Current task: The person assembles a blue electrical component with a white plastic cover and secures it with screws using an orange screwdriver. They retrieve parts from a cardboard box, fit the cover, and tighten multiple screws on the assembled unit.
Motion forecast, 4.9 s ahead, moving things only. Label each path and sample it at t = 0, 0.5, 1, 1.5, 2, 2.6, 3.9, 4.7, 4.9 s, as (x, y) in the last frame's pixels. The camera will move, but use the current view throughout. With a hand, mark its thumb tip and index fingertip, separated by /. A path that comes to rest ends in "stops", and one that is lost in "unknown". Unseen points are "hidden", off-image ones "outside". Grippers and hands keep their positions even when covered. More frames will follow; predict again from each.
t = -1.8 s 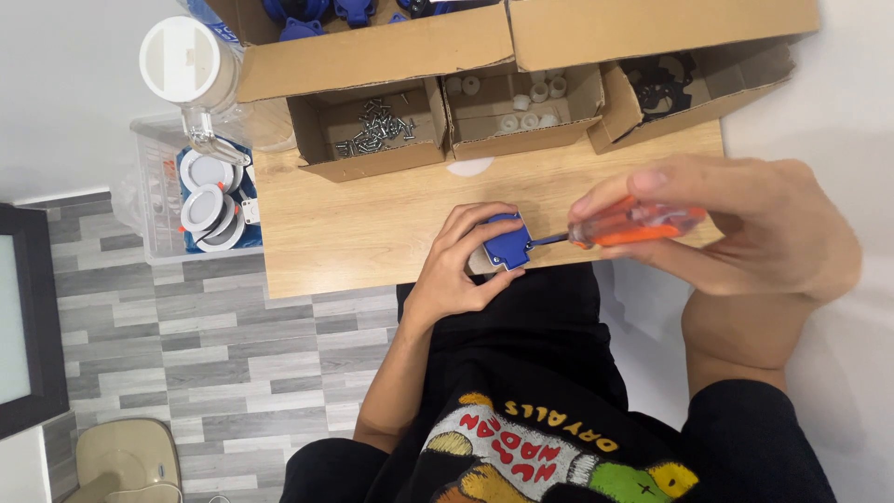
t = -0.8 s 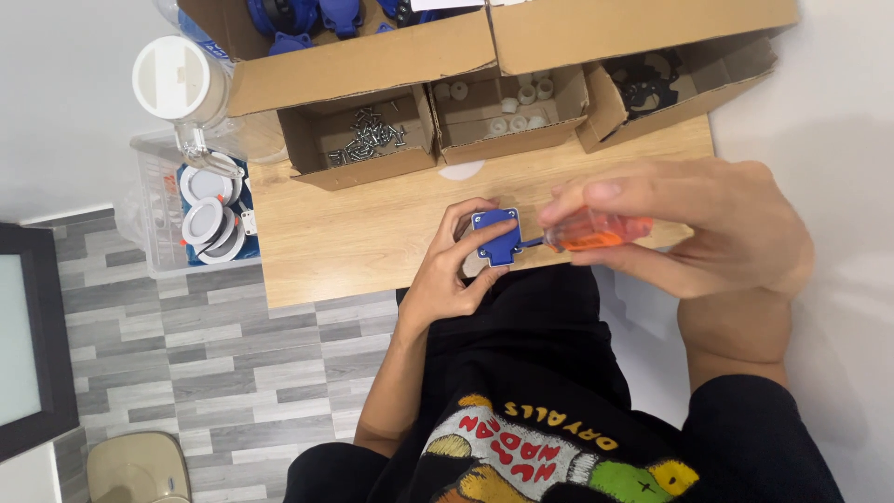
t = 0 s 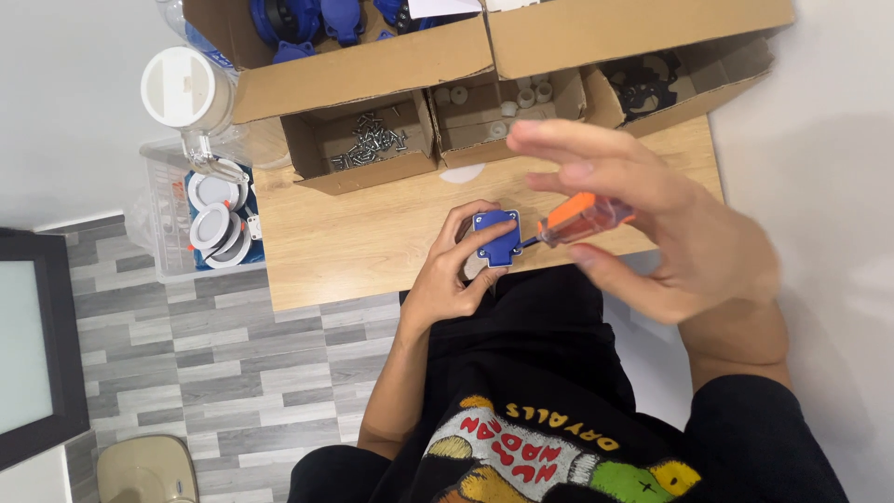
orange screwdriver: (568, 222) (570, 244) (568, 252) (575, 261) (574, 254) (568, 269) (539, 245) (652, 202) (628, 188)
left hand: (506, 264)/(512, 225) (505, 264)/(512, 225) (505, 264)/(512, 227) (505, 263)/(512, 226) (506, 265)/(512, 226) (505, 264)/(512, 225) (506, 275)/(512, 233) (541, 282)/(493, 207) (532, 271)/(498, 215)
right hand: (579, 233)/(560, 182) (536, 265)/(561, 215) (512, 285)/(559, 213) (563, 278)/(564, 246) (510, 294)/(570, 220) (573, 284)/(563, 264) (507, 268)/(531, 210) (710, 198)/(763, 180) (682, 183)/(724, 157)

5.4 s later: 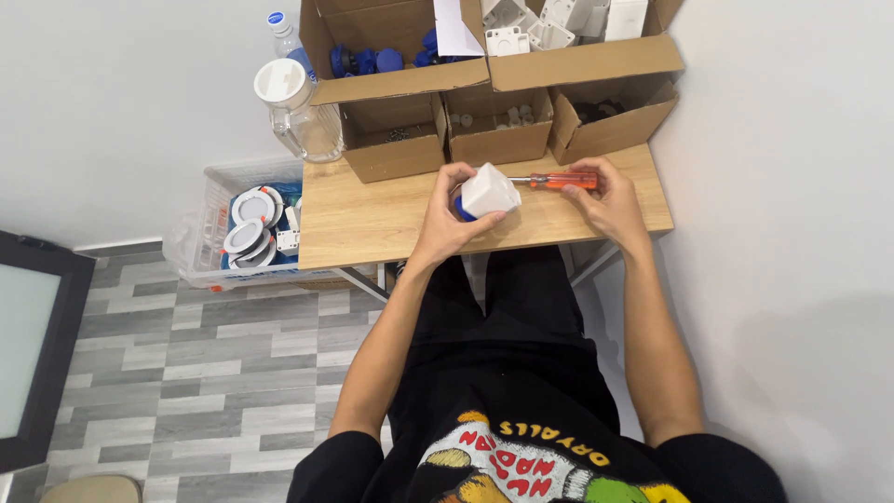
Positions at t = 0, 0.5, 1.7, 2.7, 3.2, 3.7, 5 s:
blue and white electrical socket: (486, 194) (487, 175) (490, 175) (494, 202) (497, 214) (493, 196) (484, 207)
orange screwdriver: (548, 182) (542, 185) (528, 178) stops
left hand: (502, 216)/(471, 170) (500, 193)/(478, 148) (495, 196)/(481, 157) (482, 207)/(483, 178) (494, 220)/(474, 147) (488, 214)/(478, 171) (472, 209)/(473, 180)
right hand: (562, 187)/(573, 165) (557, 189)/(560, 174) (550, 174)/(559, 157) (507, 226)/(512, 191) (504, 233)/(515, 189) (508, 218)/(511, 179) (493, 240)/(493, 199)

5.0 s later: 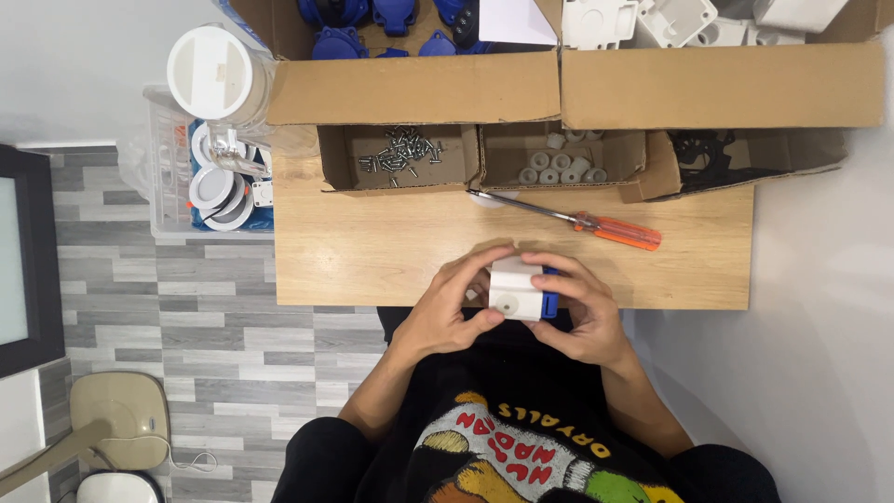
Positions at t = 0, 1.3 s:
blue and white electrical socket: (521, 291) (445, 298)
left hand: (506, 317)/(510, 245) (435, 327)/(437, 245)

